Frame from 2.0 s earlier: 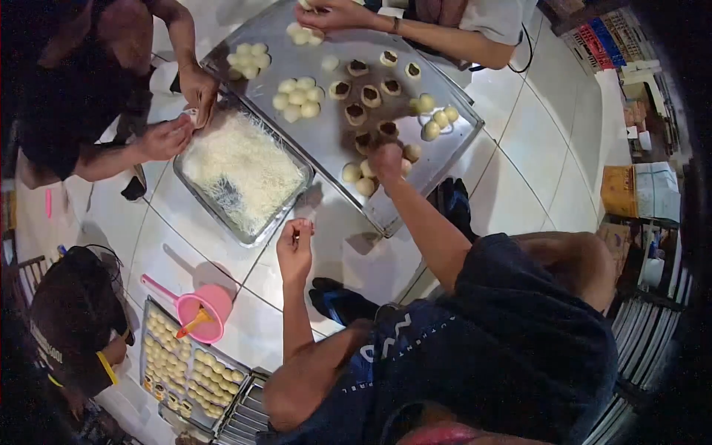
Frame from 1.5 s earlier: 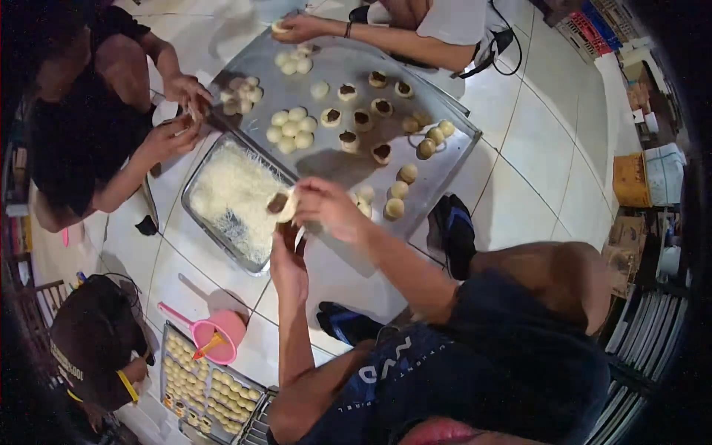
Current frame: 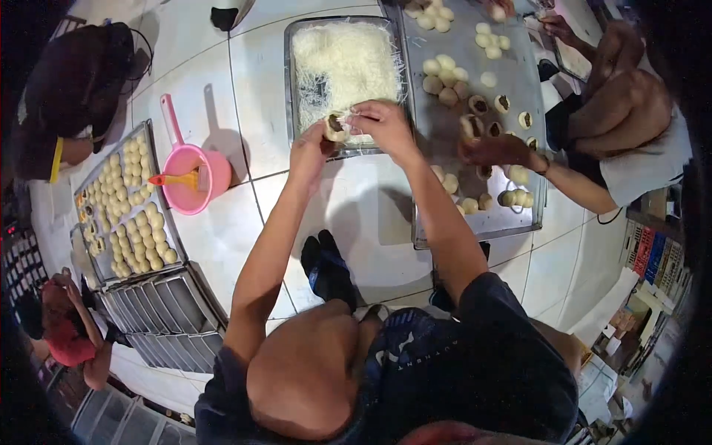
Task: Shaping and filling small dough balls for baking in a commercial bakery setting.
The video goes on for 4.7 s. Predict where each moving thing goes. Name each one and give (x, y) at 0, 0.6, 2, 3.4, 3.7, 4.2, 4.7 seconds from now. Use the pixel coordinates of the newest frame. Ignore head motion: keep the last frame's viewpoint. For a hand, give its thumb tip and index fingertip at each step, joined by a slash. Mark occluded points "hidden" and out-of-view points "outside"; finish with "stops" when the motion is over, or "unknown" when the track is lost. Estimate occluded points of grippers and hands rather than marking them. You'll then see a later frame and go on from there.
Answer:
chocolate-filled dough ball: (336, 126) (317, 125) (334, 113) (338, 136) (326, 129) (338, 141) (340, 144)
left hand: (319, 124)/(333, 123) (301, 124)/(314, 122) (336, 114)/(339, 111) (337, 147)/(333, 123) (331, 133)/(323, 117) (337, 158)/(321, 116) (282, 119)/(274, 86)
right hand: (353, 120)/(351, 111) (371, 128)/(372, 117) (360, 113)/(355, 96) (353, 147)/(344, 128) (348, 143)/(343, 125) (357, 145)/(356, 121) (355, 147)/(351, 134)

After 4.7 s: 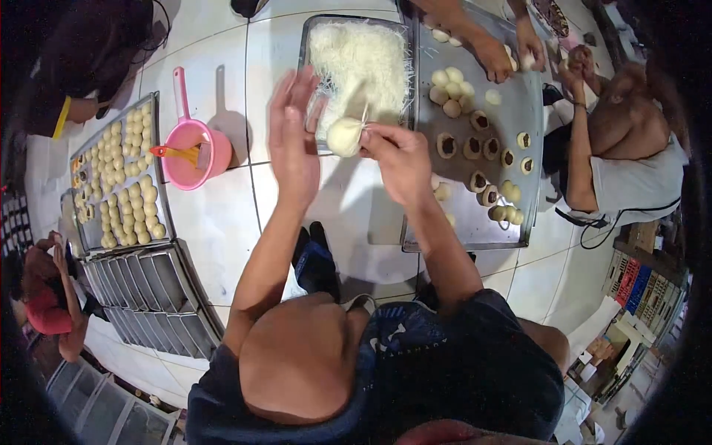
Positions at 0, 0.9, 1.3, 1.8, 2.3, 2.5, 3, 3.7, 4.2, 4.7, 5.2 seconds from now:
chocolate-filled dough ball: (345, 137) (352, 123) (355, 123) (358, 126) (343, 140) (350, 151) (452, 221) (444, 211) stops
chocolate-filled dough ball: (477, 181) (477, 181) (477, 181) (477, 181) (477, 181) (477, 181) (477, 181) (477, 181) (477, 181) (358, 137) (307, 122)
left hand: (294, 103)/(291, 72) (337, 135)/(332, 113) (332, 135)/(327, 114) (332, 137)/(326, 115) (310, 137)/(316, 124) (313, 141)/(325, 141) (374, 184)/(376, 190) unknown
right hand: (358, 142)/(356, 129) (365, 131)/(365, 118) (363, 136)/(361, 120) (363, 138)/(364, 120) (348, 151)/(348, 131) (350, 154)/(350, 130) (437, 218)/(442, 215) (450, 209)/(445, 208) (484, 187)/(482, 179) (382, 149)/(376, 136) (369, 131)/(372, 126)

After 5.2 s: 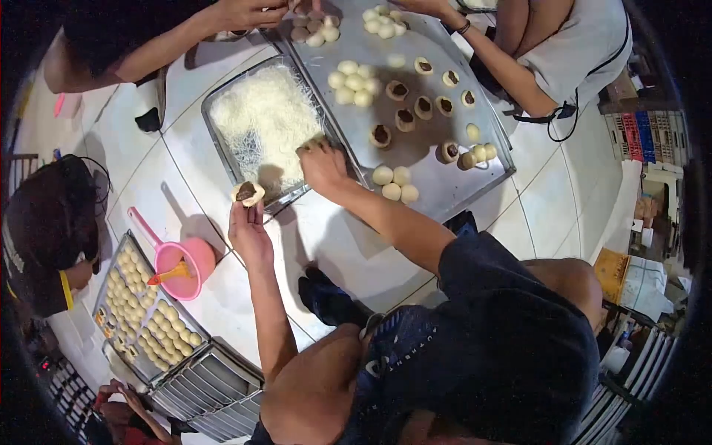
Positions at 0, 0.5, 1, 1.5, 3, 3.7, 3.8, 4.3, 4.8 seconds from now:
chocolate-filled dough ball: (248, 194) (264, 168) (268, 164) (275, 157) (267, 181) (266, 184) (258, 180) (247, 175) (253, 176)
left hand: (238, 201)/(245, 190) (253, 176)/(258, 167) (262, 171)/(265, 161) (265, 164)/(269, 155) (262, 182)/(262, 169) (252, 178)/(242, 165) (250, 178)/(238, 165) (248, 191)/(239, 180) (248, 192)/(237, 172)
right hand: (312, 162)/(312, 156) (311, 145)/(305, 137) (294, 154)/(290, 149) (284, 155)/(280, 153) (284, 183)/(275, 168) (272, 174)/(266, 168) (269, 179)/(262, 174) (266, 175)/(257, 162) (267, 174)/(261, 164)

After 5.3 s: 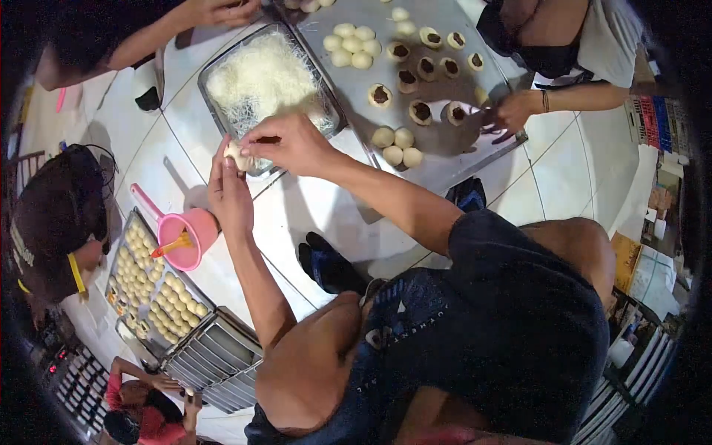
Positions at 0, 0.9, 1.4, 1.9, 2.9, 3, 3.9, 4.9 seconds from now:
chocolate-filled dough ball: (238, 156) (367, 164) (431, 140) (422, 143) stops
chocolate-filled dough ball: (419, 111) (419, 111) (419, 111) (419, 111) (419, 111) (411, 108) (253, 146) (278, 153)
left hand: (230, 160)/(223, 138) (344, 162)/(355, 172) (375, 170)/(372, 171) (375, 158)/(371, 153) (354, 177)/(350, 166) (346, 176)/(344, 167) (248, 150)/(259, 141) (271, 145)/(278, 133)
right hand: (251, 150)/(246, 143) (363, 169)/(361, 152) (424, 147)/(436, 144) (416, 150)/(423, 146) (431, 122)/(429, 111) (417, 122)/(416, 110) (308, 124)/(314, 120) (283, 140)/(285, 130)

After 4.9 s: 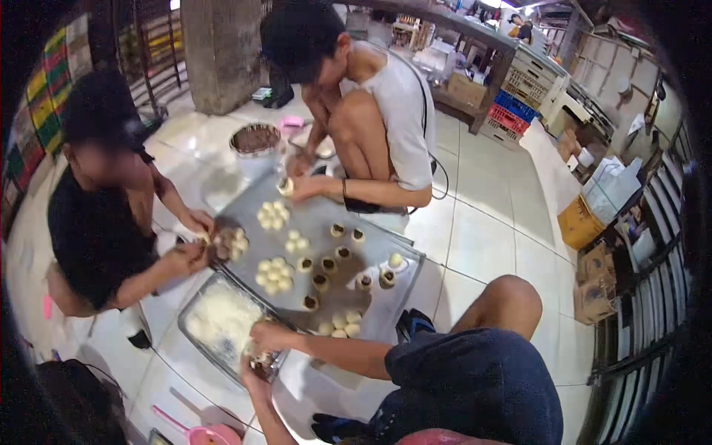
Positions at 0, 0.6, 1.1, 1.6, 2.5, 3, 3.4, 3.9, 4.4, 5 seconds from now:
chocolate-filled dough ball: (259, 358) (250, 365) (238, 353) (245, 357) (233, 348) (248, 331) (268, 340) (336, 325) (345, 304) (340, 305)
chocolate-filled dough ball: (310, 301) (310, 301) (310, 301) (310, 301) (310, 301) (310, 301) (310, 301) (310, 301) (310, 301) (291, 302)
left hand: (251, 356)/(253, 346) (260, 363)/(251, 355) (240, 348)/(236, 344) (253, 359)/(238, 339) (241, 354)/(233, 344) (256, 338)/(245, 325) (255, 348)/(259, 340) (315, 342)/(325, 343) (314, 355)/(319, 356) (286, 343)/(294, 340)
right hand: (259, 351)/(257, 343) (261, 354)/(258, 352) (250, 341)/(243, 333) (258, 349)/(241, 338) (251, 345)/(242, 336) (267, 327)/(258, 317) (280, 348)/(273, 340) (339, 328)/(334, 320) (347, 302)/(342, 297) (301, 299)/(294, 296)

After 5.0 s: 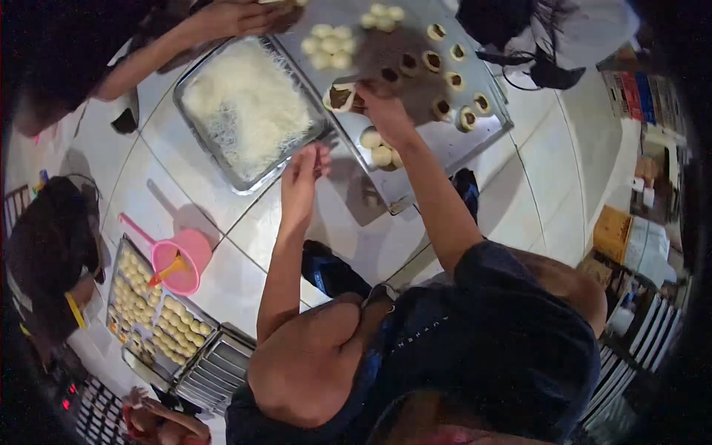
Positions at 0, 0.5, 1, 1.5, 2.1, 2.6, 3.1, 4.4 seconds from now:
chocolate-filled dough ball: (339, 97) (219, 178) (228, 147) (233, 148) (235, 163) (203, 182) (216, 199) (311, 161)
left hand: (312, 151)/(324, 150) (229, 177)/(236, 162) (237, 143)/(248, 133) (247, 139)/(254, 130) (271, 165)/(255, 138) (242, 153)/(238, 141) (262, 171)/(252, 141) (280, 167)/(278, 144)
right hand: (354, 98)/(346, 91) (293, 128)/(292, 117) (291, 112)/(285, 103) (270, 132)/(263, 120) (267, 147)/(265, 136) (259, 158)/(256, 145) (274, 160)/(265, 151) (313, 168)/(312, 154)

